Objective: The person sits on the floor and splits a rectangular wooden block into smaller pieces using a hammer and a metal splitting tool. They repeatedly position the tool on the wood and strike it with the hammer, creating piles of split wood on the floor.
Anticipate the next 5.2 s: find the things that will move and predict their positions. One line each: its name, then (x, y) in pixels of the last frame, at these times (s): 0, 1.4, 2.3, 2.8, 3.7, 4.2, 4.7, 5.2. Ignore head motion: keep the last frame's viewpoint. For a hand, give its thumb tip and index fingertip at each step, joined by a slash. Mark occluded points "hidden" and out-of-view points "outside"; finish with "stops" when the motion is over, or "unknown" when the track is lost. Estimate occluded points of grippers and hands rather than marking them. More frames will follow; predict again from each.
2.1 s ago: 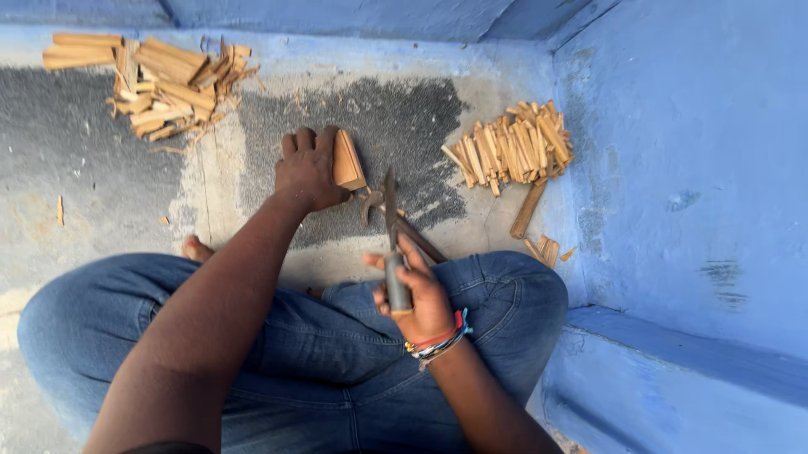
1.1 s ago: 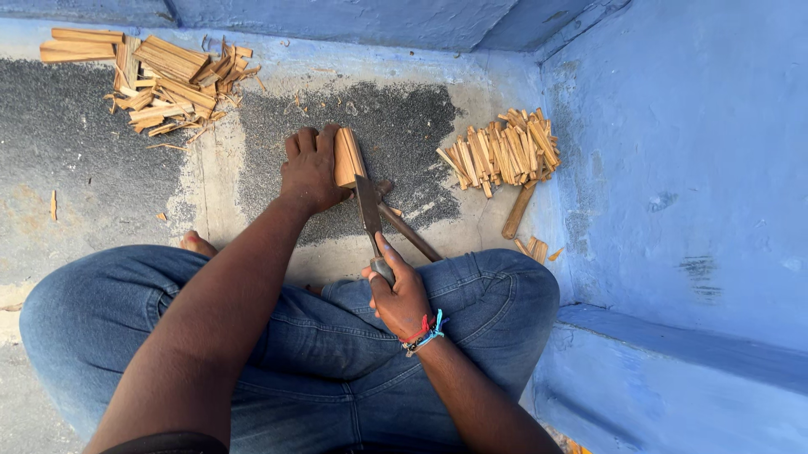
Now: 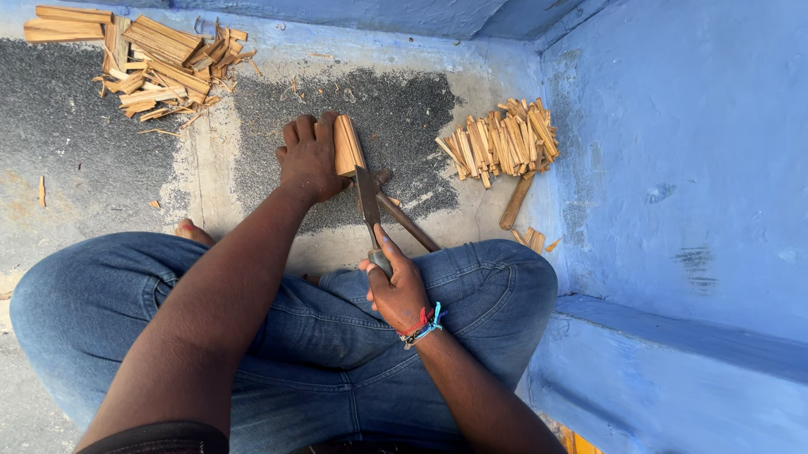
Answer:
rectangular wooden block: (346, 146) (332, 170) (341, 180) (341, 168) (346, 162) stops
wide chisel with grey handle: (372, 231) (393, 246) (401, 148) (387, 135) (370, 104) (357, 100) stops
left hand: (348, 186)/(332, 112) (318, 200)/(328, 157) (325, 188)/(353, 171) (323, 174)/(348, 150) (342, 177)/(357, 154) stops
right hand: (370, 267)/(379, 224) (387, 283)/(377, 235) (435, 103)/(422, 119) (417, 79)/(410, 99) (395, 34)/(388, 60) (375, 14)/(370, 45) (380, 20)/(375, 48) (383, 22)/(377, 50)

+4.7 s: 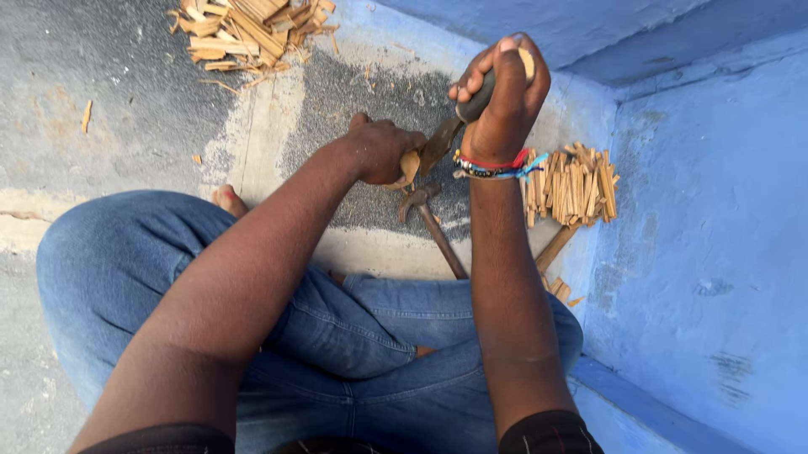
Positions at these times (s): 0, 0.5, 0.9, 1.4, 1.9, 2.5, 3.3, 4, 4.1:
rectangular wooden block: (408, 168) (408, 166) (408, 167) (408, 166) (412, 159) (401, 163) (405, 141) (397, 158) (402, 158)
wide chisel with grey handle: (457, 121) (457, 120) (457, 121) (463, 124) (458, 127) (473, 122) (508, 123) (486, 128) (501, 144)
left hand: (401, 180)/(420, 155) (400, 179)/(421, 152) (402, 185)/(421, 155) (389, 176)/(418, 145) (395, 166)/(421, 129) (390, 161)/(434, 129) (390, 151)/(406, 116) (374, 183)/(399, 118) (379, 180)/(392, 121)
right hand: (513, 38)/(494, 65) (515, 41)/(495, 67) (510, 41)/(490, 68) (529, 54)/(505, 79) (493, 77)/(482, 91) (531, 58)/(514, 81) (531, 60)/(549, 67) (505, 107)/(528, 91) (526, 116)/(541, 110)

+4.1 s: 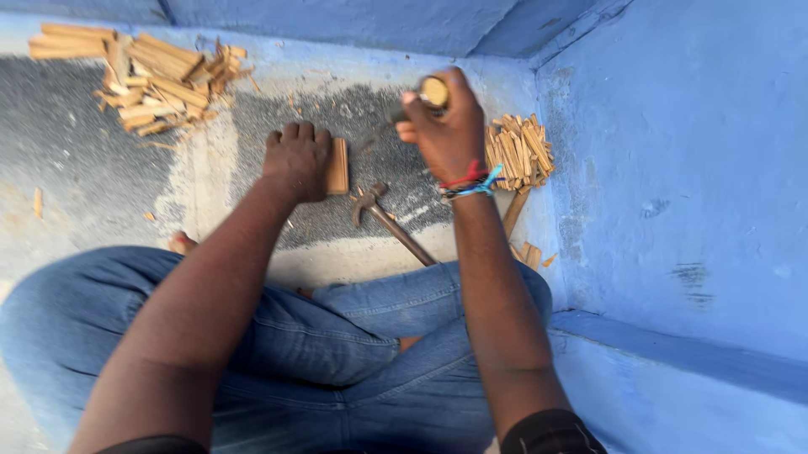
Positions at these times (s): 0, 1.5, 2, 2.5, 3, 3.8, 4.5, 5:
rectangular wooden block: (336, 166) (306, 138) (310, 88) (313, 51) (307, 44) stops
wide chisel with grey handle: (395, 121) (360, 179) (353, 168) (355, 149) (355, 121) (363, 118) (349, 131) (347, 127)
left hand: (320, 191)/(317, 136) (330, 177)/(288, 118) (316, 131)/(287, 79) (316, 89)/(297, 68) (313, 83)/(284, 30) (316, 75)/(296, 27) stops
right hand: (406, 90)/(419, 83) (370, 225)/(376, 192) (356, 208)/(364, 167) (355, 186)/(360, 152) (359, 156)/(359, 123) (366, 153)/(372, 122) (351, 160)/(357, 124) (349, 160)/(350, 124)

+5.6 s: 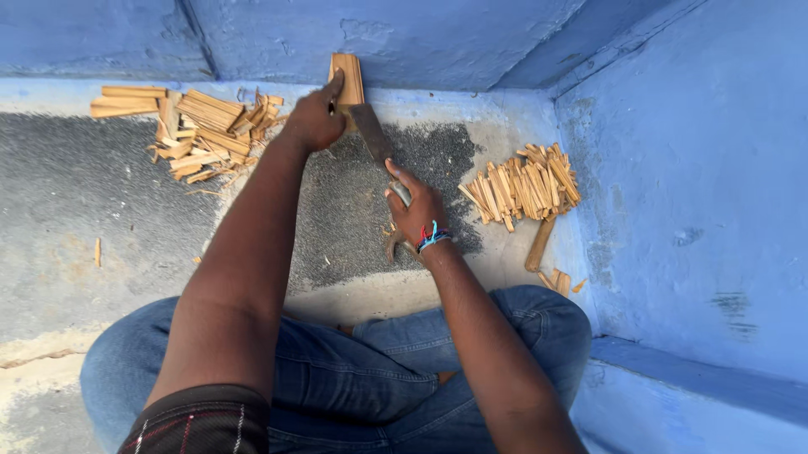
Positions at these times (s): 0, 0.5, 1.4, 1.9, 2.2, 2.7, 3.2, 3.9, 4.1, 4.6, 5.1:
wide chisel with grey handle: (385, 165) (377, 145) (384, 163) (378, 153) (384, 153) (383, 162) (380, 150) (378, 144) (375, 137) (379, 118) (391, 164)
left hand: (344, 117)/(337, 70) (360, 117)/(341, 76) (353, 121)/(340, 68) (350, 117)/(339, 67) (357, 116)/(341, 71) (348, 115)/(344, 72) (348, 111)/(342, 72) (349, 113)/(344, 72) (342, 115)/(342, 68) (341, 118)/(344, 69) (346, 113)/(347, 69)
right hand: (388, 194)/(389, 160) (380, 184)/(384, 150) (386, 195)/(388, 161) (378, 183)/(382, 148) (383, 179)/(389, 146) (384, 192)/(387, 157) (378, 180)/(382, 145) (375, 175)/(380, 141) (375, 168)/(380, 137) (376, 151)/(383, 116) (389, 189)/(394, 155)

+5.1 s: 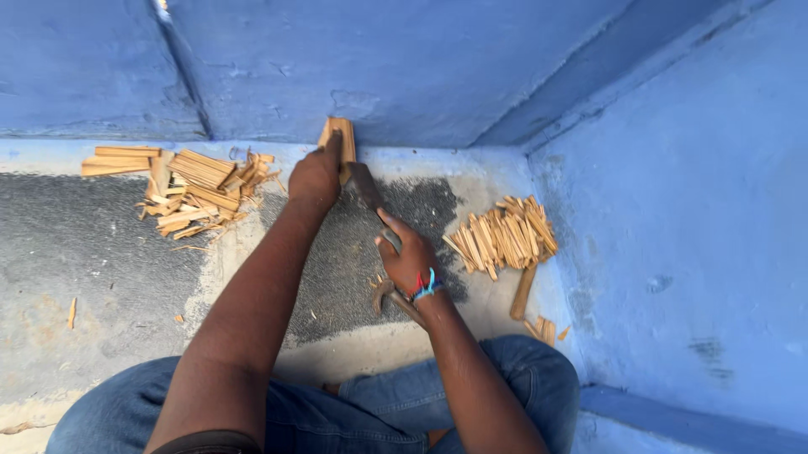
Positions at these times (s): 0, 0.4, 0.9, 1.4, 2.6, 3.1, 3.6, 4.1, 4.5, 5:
wide chisel with grey handle: (379, 214) (370, 209) (376, 210) (374, 215) (370, 196) (376, 209) (380, 208) (375, 209) (371, 208) (365, 205)

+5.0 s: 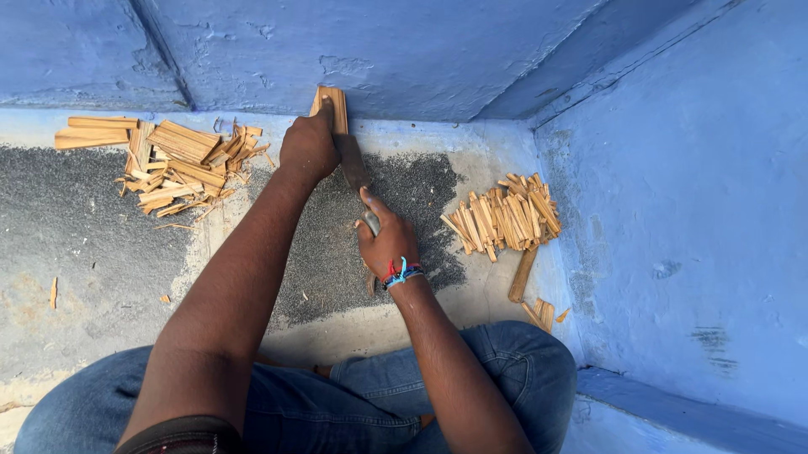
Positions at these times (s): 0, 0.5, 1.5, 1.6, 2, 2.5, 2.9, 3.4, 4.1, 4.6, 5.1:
wide chisel with grey handle: (360, 190) (362, 192) (354, 183) (355, 177) (357, 179) (351, 166) (354, 167) (357, 171) (351, 155) stops
left hand: (337, 145)/(322, 99) (336, 145)/(325, 99) (331, 146)/(318, 97) (332, 145)/(318, 97) (332, 138)/(318, 97) (326, 139)/(316, 98) (325, 144)/(316, 101) (328, 149)/(321, 106) (328, 142)/(308, 105) (327, 141)/(311, 118) (329, 141)/(313, 120)
right hand: (361, 225)/(364, 189) (362, 228)/(365, 190) (355, 217)/(360, 183) (355, 212)/(361, 176) (355, 215)/(359, 176) (351, 200)/(357, 167) (352, 198)/(358, 163) (358, 198)/(361, 163) (352, 188)/(356, 154) (354, 196)/(359, 162) (349, 194)/(355, 159)

